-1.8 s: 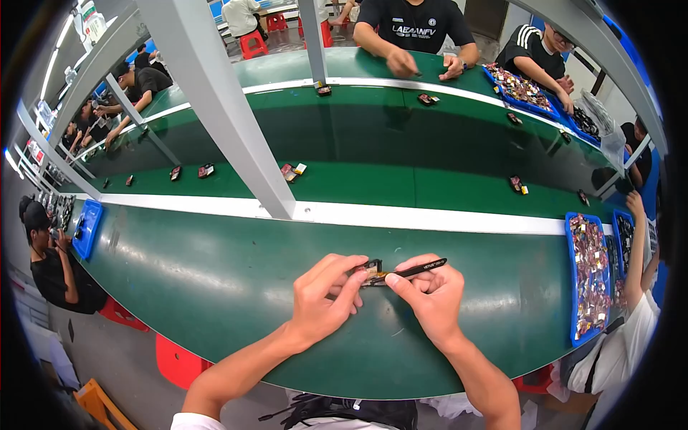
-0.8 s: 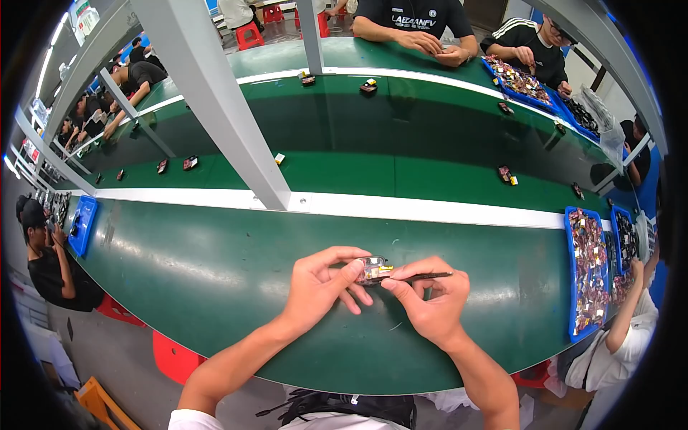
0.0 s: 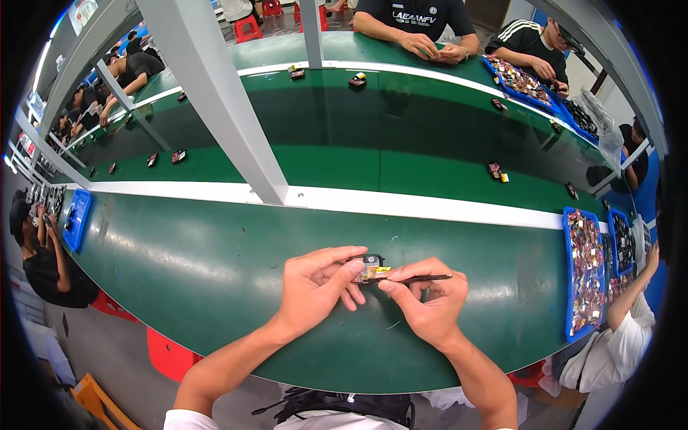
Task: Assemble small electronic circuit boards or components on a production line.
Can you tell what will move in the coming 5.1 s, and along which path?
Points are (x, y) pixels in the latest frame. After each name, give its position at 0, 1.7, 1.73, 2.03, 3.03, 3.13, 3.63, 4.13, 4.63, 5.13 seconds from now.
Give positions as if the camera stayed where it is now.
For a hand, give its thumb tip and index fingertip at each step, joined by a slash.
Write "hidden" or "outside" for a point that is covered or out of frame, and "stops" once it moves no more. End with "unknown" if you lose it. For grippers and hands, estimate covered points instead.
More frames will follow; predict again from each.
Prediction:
black tweezers: (419, 278) (400, 264) (405, 264) (404, 261) (404, 266) (404, 264) (395, 261) (398, 256) stops
small black circuit module: (372, 269) (358, 164) (356, 156) (343, 155) (273, 155) stops
small black circuit module: (497, 171) (497, 171) (497, 171) (497, 171) (381, 221) (352, 241) (334, 260) (339, 259) (337, 259) (330, 256)
left hand: (357, 263)/(365, 249) (347, 169)/(346, 162) (343, 155)/(341, 149) (363, 123)/(362, 117) (368, 207)/(363, 204) (349, 229)/(346, 223) (344, 255)/(346, 241) (344, 258)/(347, 244) (342, 260)/(345, 245) (337, 260)/(340, 245)
right hand: (385, 280)/(394, 276) (392, 263)/(400, 259) (388, 262)/(397, 258) (388, 259)/(398, 253) (384, 268)/(391, 260) (383, 270)/(394, 260) (377, 265)/(386, 258) (378, 263)/(388, 254) (378, 262)/(385, 252) (377, 260)/(381, 252)

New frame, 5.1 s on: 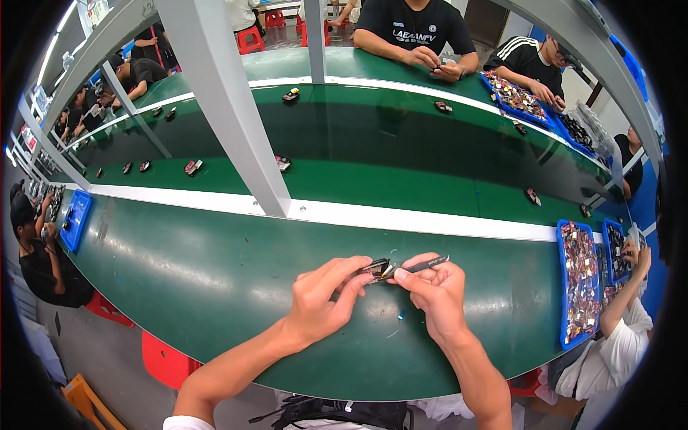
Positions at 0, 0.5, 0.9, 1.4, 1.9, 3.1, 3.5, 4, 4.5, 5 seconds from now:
black tweezers: (418, 267) (419, 271) (416, 285) (413, 292) (413, 285) (396, 305) (401, 290) (404, 284) (378, 303) (372, 303)
small black circuit module: (378, 270) (375, 269) (372, 271) (369, 270) (370, 270) (369, 278) (361, 255) (340, 171) (302, 173) (302, 173)
small black circuit module: (532, 196) (532, 196) (532, 196) (532, 196) (532, 196) (532, 196) (532, 196) (532, 196) (532, 196) (448, 184)
left hand: (363, 274)/(367, 259) (360, 268)/(365, 254) (357, 266)/(365, 255) (353, 266)/(360, 251) (354, 262)/(362, 250) (364, 275)/(364, 263) (359, 250)/(357, 245) (337, 166)/(326, 151) (446, 165)/(453, 162) (466, 177)/(457, 174)
right hand: (402, 273)/(405, 265) (397, 279)/(405, 269) (390, 283)/(400, 280) (383, 287)/(392, 285) (388, 285)/(398, 278) (381, 299)/(381, 301) (385, 285)/(391, 286) (390, 279)/(399, 277) (367, 297)/(372, 295) (374, 298)/(375, 294)

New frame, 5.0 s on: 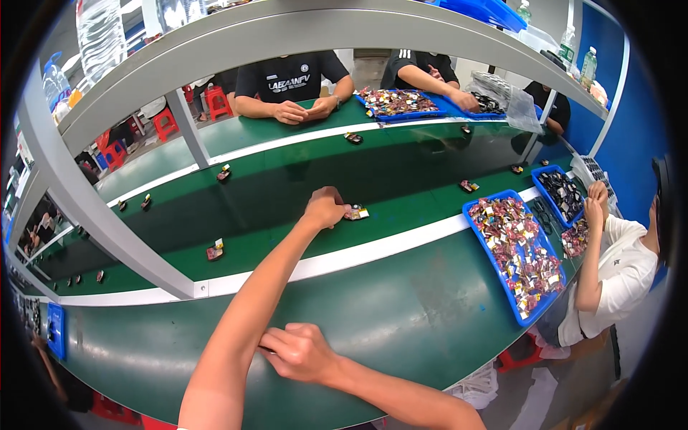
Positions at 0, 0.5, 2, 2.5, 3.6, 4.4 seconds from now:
black tweezers: (267, 349) (273, 350) (295, 322) (295, 318) (292, 327) (287, 333)
small black circuit module: (354, 212) (284, 251) (241, 327) (243, 327) (247, 334) (249, 339)
left hand: (346, 207)/(337, 207) (281, 244)/(285, 241) (253, 327)/(255, 316) (254, 329)/(255, 316) (249, 330)/(261, 321) (249, 335)/(260, 326)
right hand: (268, 344)/(264, 342) (263, 345)/(264, 344) (282, 328)/(286, 321) (282, 327)/(285, 318) (274, 336)/(278, 331) (269, 341)/(273, 337)

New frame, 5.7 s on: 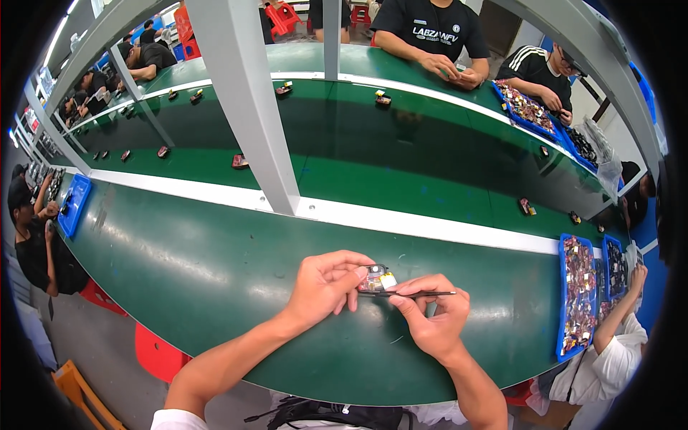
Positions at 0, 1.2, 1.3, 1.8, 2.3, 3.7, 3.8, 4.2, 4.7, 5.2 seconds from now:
black tweezers: (417, 293) (407, 307) (404, 310) (399, 296) (392, 287) (393, 283) (393, 285) (411, 283) (417, 280) (419, 276)
small black circuit module: (376, 279) (377, 283) (376, 284) (344, 253) (308, 154) stops
small black circuit module: (526, 206) (526, 206) (526, 206) (526, 206) (526, 206) (448, 259) (434, 264) (384, 270) (385, 266) (383, 259)
left hand: (362, 270)/(372, 265) (372, 282)/(379, 269) (368, 282)/(375, 270) (341, 255)/(344, 241) (323, 137)/(311, 130) (363, 237)/(362, 230) (357, 240)/(356, 235) (358, 256)/(364, 253) (361, 256)/(367, 251) (362, 254)/(366, 245)
right hand: (394, 295)/(404, 289) (391, 299)/(395, 304) (388, 300)/(390, 305) (389, 290)/(395, 292) (382, 278)/(390, 279) (381, 284)/(389, 282) (382, 285)/(390, 282) (396, 283)/(405, 277) (400, 281)/(409, 274) (404, 280)/(412, 272)

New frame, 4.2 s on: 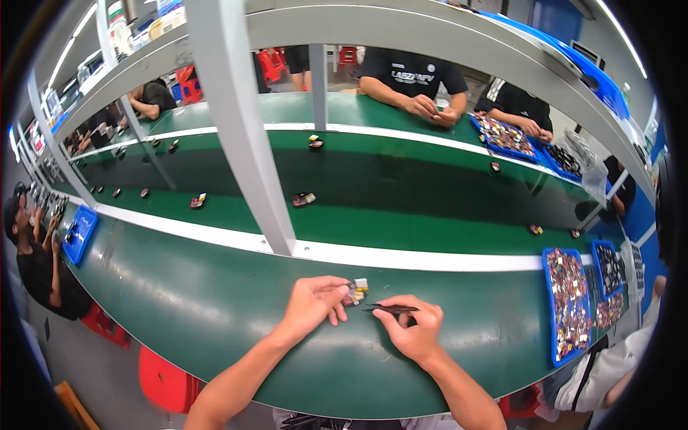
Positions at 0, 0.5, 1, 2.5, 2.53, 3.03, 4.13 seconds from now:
black tweezers: (392, 309) (398, 305) (400, 302) (407, 302) (408, 301) (408, 300) (409, 313)
small black circuit module: (355, 291) (355, 289) (353, 284) (374, 304) (374, 304) (376, 302) (369, 302)
left hand: (344, 288)/(350, 286) (347, 287)/(352, 283) (347, 286)/(351, 278) (360, 309)/(365, 295) (360, 308)/(366, 295) (362, 306)/(367, 293) (364, 300)/(370, 292)
right hand: (379, 309)/(386, 303) (383, 307)/(390, 300) (386, 306)/(393, 299) (386, 309)/(393, 303) (387, 308)/(393, 302) (389, 308)/(392, 302) (390, 314)/(397, 311)

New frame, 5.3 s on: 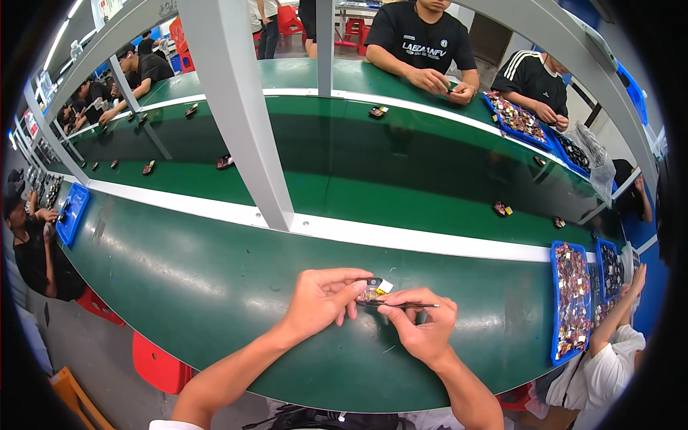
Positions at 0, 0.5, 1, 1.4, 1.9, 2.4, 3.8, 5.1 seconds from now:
black tweezers: (406, 305) (401, 315) (392, 323) (393, 314) (377, 302) (379, 302) (414, 283) (410, 291)
small black circuit module: (373, 291) (372, 292) (365, 296) (359, 266) (329, 168) (312, 171) stops
small black circuit module: (502, 209) (502, 209) (502, 209) (502, 209) (502, 209) (502, 209) (369, 285) (379, 286)
left hand: (362, 285)/(370, 275) (364, 293)/(371, 279) (361, 295)/(365, 285) (357, 266)/(355, 254) (319, 158)/(304, 152) (452, 186)/(449, 187) (356, 277)/(359, 266) (362, 284)/(364, 274)
right hand: (383, 305)/(391, 299) (382, 309)/(386, 312) (380, 315)/(378, 319) (381, 308)/(388, 308) (364, 295)/(373, 294) (367, 295)/(374, 294) (398, 285)/(409, 279) (391, 294)/(399, 287)

